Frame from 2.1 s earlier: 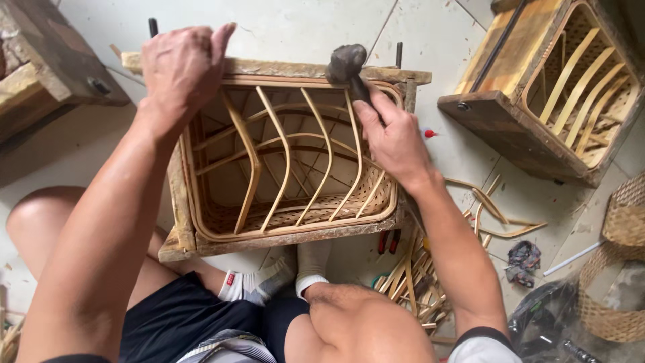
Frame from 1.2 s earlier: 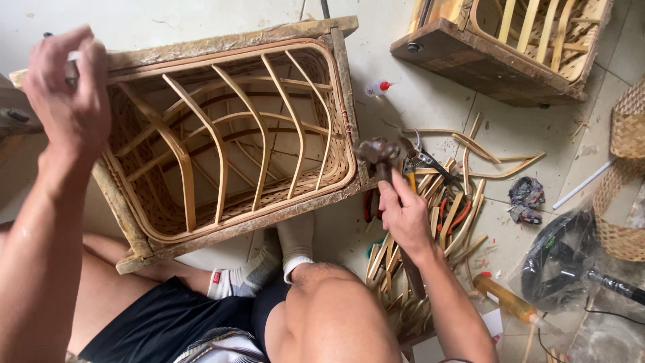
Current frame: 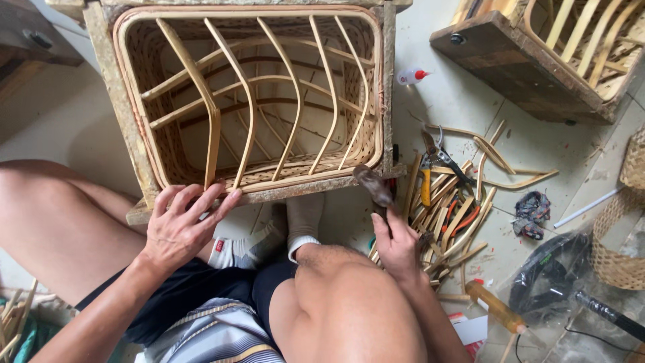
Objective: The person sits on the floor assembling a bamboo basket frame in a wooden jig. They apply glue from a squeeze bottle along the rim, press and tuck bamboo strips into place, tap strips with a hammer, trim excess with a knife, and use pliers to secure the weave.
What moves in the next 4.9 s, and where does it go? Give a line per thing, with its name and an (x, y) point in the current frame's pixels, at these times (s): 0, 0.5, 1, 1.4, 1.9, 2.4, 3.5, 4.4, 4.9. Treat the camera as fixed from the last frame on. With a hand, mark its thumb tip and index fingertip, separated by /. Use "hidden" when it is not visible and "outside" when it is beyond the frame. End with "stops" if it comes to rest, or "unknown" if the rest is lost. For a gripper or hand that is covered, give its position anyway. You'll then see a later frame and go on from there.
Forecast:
hammer: (383, 207) (402, 194) (411, 138) (380, 173) (342, 217) stops
glue bottle with red nozzle: (411, 77) (411, 77) (411, 77) (411, 77) (411, 77) (420, 78) outside (287, 5) (305, 3)
left hand: (209, 218)/(239, 190) (222, 209)/(224, 191) (197, 202)/(167, 175) (168, 160)/(145, 123) (129, 163)/(151, 166) (124, 178)/(142, 171) (176, 49)/outside (176, 55)/outside (168, 59)/(86, 0)
right hand: (382, 217)/(389, 201) (398, 204)/(404, 185) (409, 151)/(409, 133) (335, 268)/(339, 256) (327, 275)/(326, 259) (404, 55)/(418, 50) (266, 18)/outside (296, 24)/outside (317, 22)/outside

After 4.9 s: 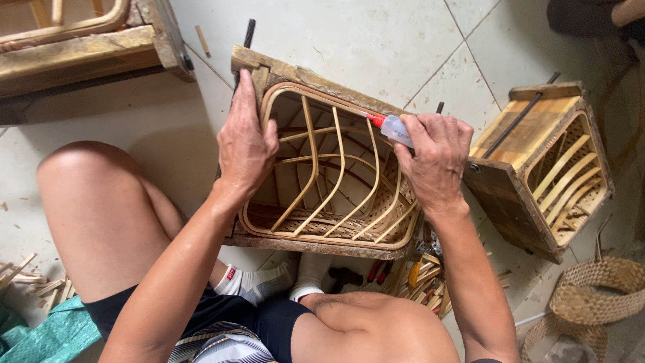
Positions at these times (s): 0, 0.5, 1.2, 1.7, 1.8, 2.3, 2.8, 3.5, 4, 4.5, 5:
glue bottle with red nozzle: (393, 128) (399, 130) (423, 139) (450, 153) (449, 151) (462, 161) (427, 214) (422, 234) (417, 242) (412, 247) (400, 277)
left hand: (268, 121)/(239, 68) (262, 124)/(233, 70) (262, 120)/(234, 71) (260, 119)/(232, 69) (260, 119)/(231, 69) (254, 118)/(228, 68) (240, 118)/(218, 72) (234, 120)/(222, 70) (236, 117)/(221, 65) (238, 114)/(224, 63) (238, 116)/(230, 66)
right hand: (395, 141)/(404, 118) (398, 139)/(407, 120) (423, 148)/(431, 131) (445, 158)/(457, 143) (443, 154)/(453, 142) (453, 166)/(467, 156) (422, 213)/(413, 210) (419, 232)/(407, 233) (414, 240)/(404, 245) (408, 244)/(400, 251) (396, 276)/(387, 271)

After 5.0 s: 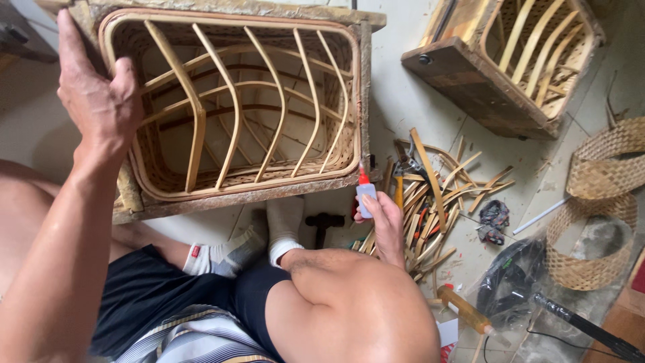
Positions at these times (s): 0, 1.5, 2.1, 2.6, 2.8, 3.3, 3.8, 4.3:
glue bottle with red nozzle: (367, 197) (337, 186) (313, 185) (297, 186) (274, 184) (254, 182) (232, 181) (203, 177)
left hand: (114, 71)/(58, 7) (145, 174)/(119, 134) (147, 169)/(123, 127) (147, 170)/(121, 126) (148, 169)/(122, 127) (138, 159)/(121, 126) (110, 145)/(108, 129) (99, 142)/(103, 131)
right hand: (367, 198)/(360, 198) (342, 195)/(340, 174) (318, 196)/(315, 173) (303, 195)/(298, 174) (283, 193)/(274, 168) (260, 194)/(254, 168) (240, 193)/(231, 168) (214, 188)/(205, 167)

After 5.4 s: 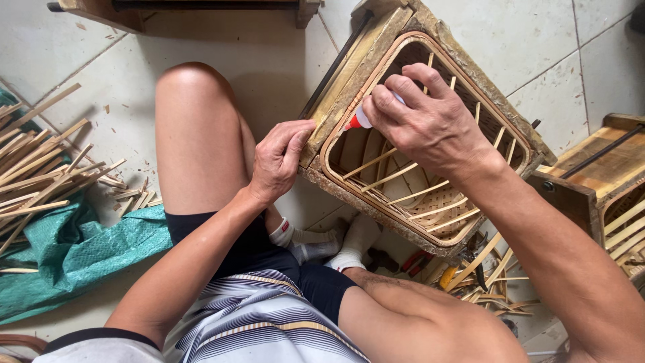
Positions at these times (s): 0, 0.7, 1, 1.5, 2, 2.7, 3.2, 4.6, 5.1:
glue bottle with red nozzle: (367, 115) (396, 86) (397, 79) (411, 63) (420, 45) (450, 14) (486, 40) (482, 111) (495, 131)
right hand: (382, 114)/(370, 95) (415, 76)/(398, 66) (417, 65)/(402, 59) (430, 53)/(420, 46) (438, 28)/(431, 23) outside (488, 44)/(505, 23) (476, 127)/(498, 102) (489, 142)/(511, 121)

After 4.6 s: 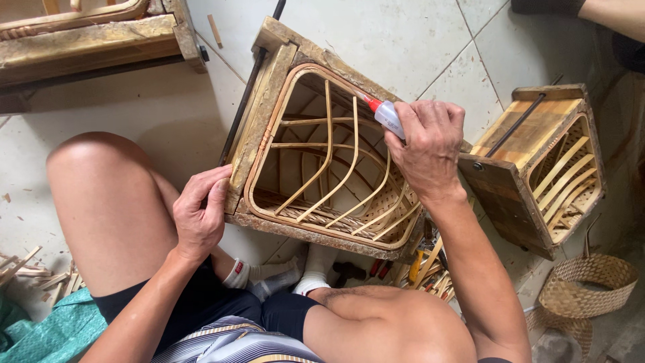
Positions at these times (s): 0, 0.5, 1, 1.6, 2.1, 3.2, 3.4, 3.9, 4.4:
glue bottle with red nozzle: (389, 116) (407, 130) (436, 150) (444, 156) (451, 161) (420, 218) (416, 228) (411, 245) (400, 252)
left hand: (224, 181)/(228, 170) (223, 181)/(227, 172) (216, 182)/(222, 174) (212, 181)/(218, 176) (206, 180)/(210, 177) (192, 182)/(200, 176) (195, 182)/(202, 178) stops
right hand: (389, 131)/(399, 106) (405, 140)/(416, 119) (433, 159)/(446, 141) (444, 163)/(455, 148) (448, 170)/(462, 155) (426, 220)/(413, 221) (423, 229)/(408, 228) (415, 245)/(407, 243) (404, 253)/(395, 259)

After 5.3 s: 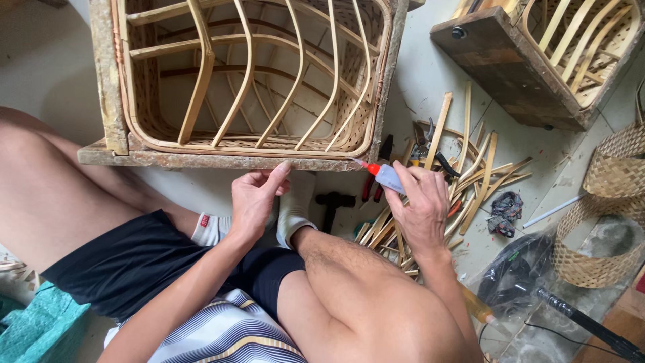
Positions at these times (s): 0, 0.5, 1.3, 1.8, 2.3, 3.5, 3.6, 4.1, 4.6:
glue bottle with red nozzle: (389, 177) (392, 174) (359, 171) (344, 169) (321, 164) (252, 151) (249, 150) (238, 144) (164, 11)
left hand: (285, 167)/(288, 175) (280, 167)/(282, 175) (265, 164)/(269, 177) (253, 161)/(261, 173) (239, 157)/(249, 167) (214, 151)/(224, 163) (210, 151)/(221, 162) (181, 166)/(183, 168) (102, 99)/(90, 90)
right hand: (387, 188)/(398, 163) (394, 181)/(400, 160) (360, 182)/(364, 159) (346, 179)/(347, 156) (325, 173)/(323, 147) (258, 161)/(253, 136) (257, 159)/(249, 135) (246, 154)/(238, 127) (179, 3)/outside

